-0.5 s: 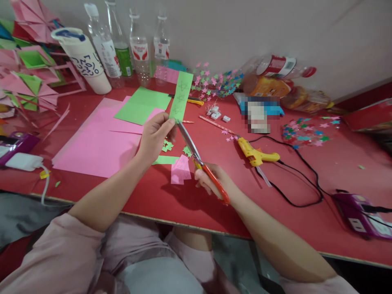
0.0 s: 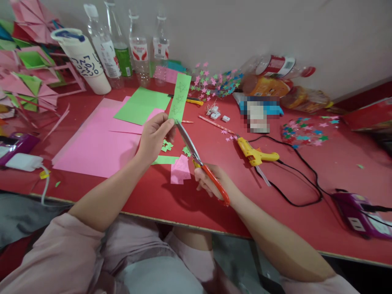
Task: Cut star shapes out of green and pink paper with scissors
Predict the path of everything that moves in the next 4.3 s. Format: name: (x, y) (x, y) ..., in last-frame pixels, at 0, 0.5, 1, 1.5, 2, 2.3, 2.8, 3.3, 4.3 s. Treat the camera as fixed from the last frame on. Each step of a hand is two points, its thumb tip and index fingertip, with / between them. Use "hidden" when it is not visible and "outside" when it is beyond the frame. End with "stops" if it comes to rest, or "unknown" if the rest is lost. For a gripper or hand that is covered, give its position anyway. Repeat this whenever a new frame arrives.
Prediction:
green paper strip with drawn stars: (179, 98) (183, 101) (183, 100) (167, 104) (167, 107) (168, 109) (169, 109) (169, 106) (193, 114)
left hand: (173, 120)/(171, 129) (174, 121)/(171, 131) (174, 121)/(171, 131) (178, 125)/(174, 135) (181, 125)/(180, 135) (182, 126)/(181, 135) (182, 128)/(178, 139) (180, 127)/(177, 137) (173, 120)/(171, 128)

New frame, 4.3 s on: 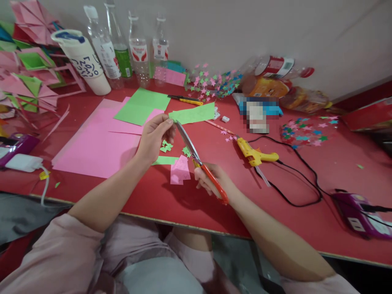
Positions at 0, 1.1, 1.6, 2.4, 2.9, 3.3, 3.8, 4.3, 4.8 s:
green paper strip with drawn stars: (192, 114) (194, 119) (196, 124) (196, 124) (196, 125) (193, 108) (191, 105) (193, 107) (193, 108)
left hand: (172, 120)/(170, 128) (171, 121)/(170, 130) (174, 122)/(172, 133) (172, 124)/(172, 133) (172, 123)/(170, 128) (175, 127)/(171, 131) (175, 125)/(171, 132) (176, 127)/(172, 134) (178, 127)/(172, 135)

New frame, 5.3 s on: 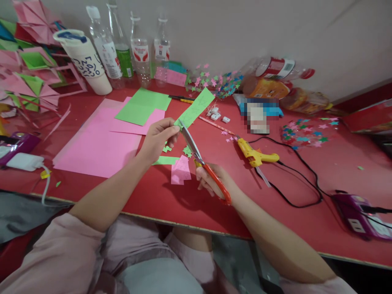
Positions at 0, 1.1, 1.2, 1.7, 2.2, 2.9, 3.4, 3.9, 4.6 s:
scissors with red and yellow handles: (202, 162) (203, 156) (202, 155) (193, 150) (199, 158) stops
green paper strip with drawn stars: (195, 109) (200, 116) (199, 113) (188, 110) (187, 130) (182, 132) (188, 131) (182, 133) (181, 135)
left hand: (179, 128)/(173, 136) (176, 123)/(177, 129) (175, 122)/(177, 128) (169, 114)/(170, 122) (169, 116)/(169, 123) (170, 119)/(170, 125) (172, 118)/(172, 126) (170, 120)/(167, 128) (170, 122)/(168, 129)
right hand: (193, 166)/(200, 178) (194, 159)/(200, 173) (193, 158)/(200, 171) (183, 154)/(194, 165) (188, 162)/(197, 172) (189, 165)/(198, 173) (190, 161)/(197, 173) (189, 167)/(196, 176) (189, 167)/(195, 176)

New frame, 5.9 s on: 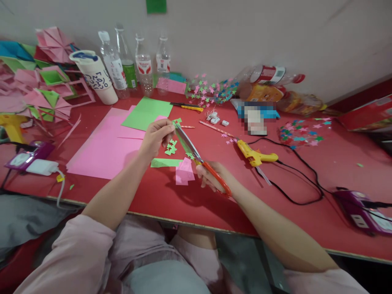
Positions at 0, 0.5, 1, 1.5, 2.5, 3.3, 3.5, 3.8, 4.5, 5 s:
scissors with red and yellow handles: (201, 160) (201, 160) (201, 160) (200, 159) (200, 160) (199, 161) (199, 161) (199, 161) (220, 145) (241, 139)
green paper strip with drawn stars: (184, 140) (184, 140) (184, 141) (192, 138) (197, 131) (196, 133) (196, 133) (197, 133) (197, 140) (209, 136)
small green paper star: hidden hidden hidden hidden hidden hidden hidden hidden (181, 133) (191, 151)
left hand: (174, 126)/(171, 134) (174, 126)/(171, 133) (174, 126)/(172, 129) (176, 126)/(174, 129) (177, 127)/(176, 131) (179, 129)/(175, 133) (179, 129)/(175, 133) (179, 129)/(175, 133) (182, 134)/(179, 137) (188, 149)/(186, 154)
right hand: (192, 166)/(201, 176) (191, 164)/(200, 175) (191, 164)/(200, 175) (196, 161)/(199, 175) (194, 164)/(200, 177) (195, 162)/(199, 177) (196, 162)/(199, 177) (194, 163)/(199, 177) (207, 150)/(211, 161) (220, 144)/(225, 160)

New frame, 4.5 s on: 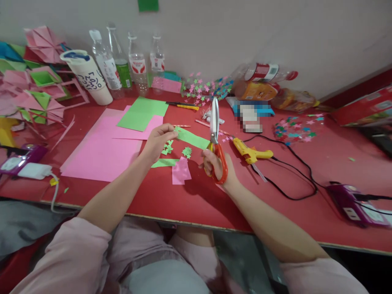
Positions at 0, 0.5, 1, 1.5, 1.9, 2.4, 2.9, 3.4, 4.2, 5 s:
scissors with red and yellow handles: (215, 143) (236, 137) (232, 138) (230, 138) (228, 138) (228, 138) (216, 137) (186, 148) (206, 132) (205, 146)
green paper strip with drawn stars: (192, 139) (205, 135) (203, 137) (202, 138) (202, 138) (202, 138) (191, 134) (168, 157) (182, 140) (183, 147)
small green paper star: (176, 132) (187, 150) (188, 152) (188, 150) (190, 151) (190, 151) hidden hidden hidden hidden
left hand: (178, 133)/(174, 136) (184, 148)/(182, 153) (186, 161)/(185, 155) (186, 167)/(186, 158) (185, 161)/(189, 160) (186, 158)/(191, 157) (194, 145)/(190, 148) (161, 168)/(161, 169) (181, 151)/(179, 153) (193, 158)/(189, 162)
right hand: (202, 148)/(206, 159) (215, 142)/(221, 158) (214, 143)/(219, 159) (212, 144)/(218, 158) (212, 144)/(219, 159) (213, 144)/(219, 159) (202, 145)/(209, 156) (189, 159)/(192, 159) (194, 141)/(202, 149) (198, 157)/(202, 159)

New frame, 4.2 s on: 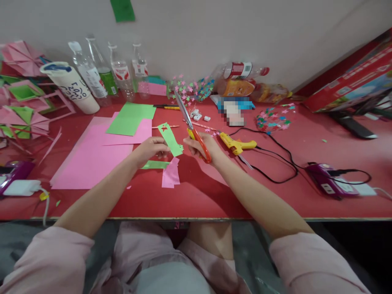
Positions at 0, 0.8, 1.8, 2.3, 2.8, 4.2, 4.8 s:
scissors with red and yellow handles: (192, 129) (192, 143) (187, 149) (184, 151) stops
green paper strip with drawn stars: (170, 139) (172, 146) (151, 133) (147, 131) stops
left hand: (171, 149)/(168, 152) (182, 155)/(179, 160) (158, 132)/(161, 141) stops
right hand: (181, 139)/(190, 145) (187, 153)/(191, 155) (179, 158)/(192, 160) (178, 162)/(189, 165) (177, 162)/(189, 166) stops

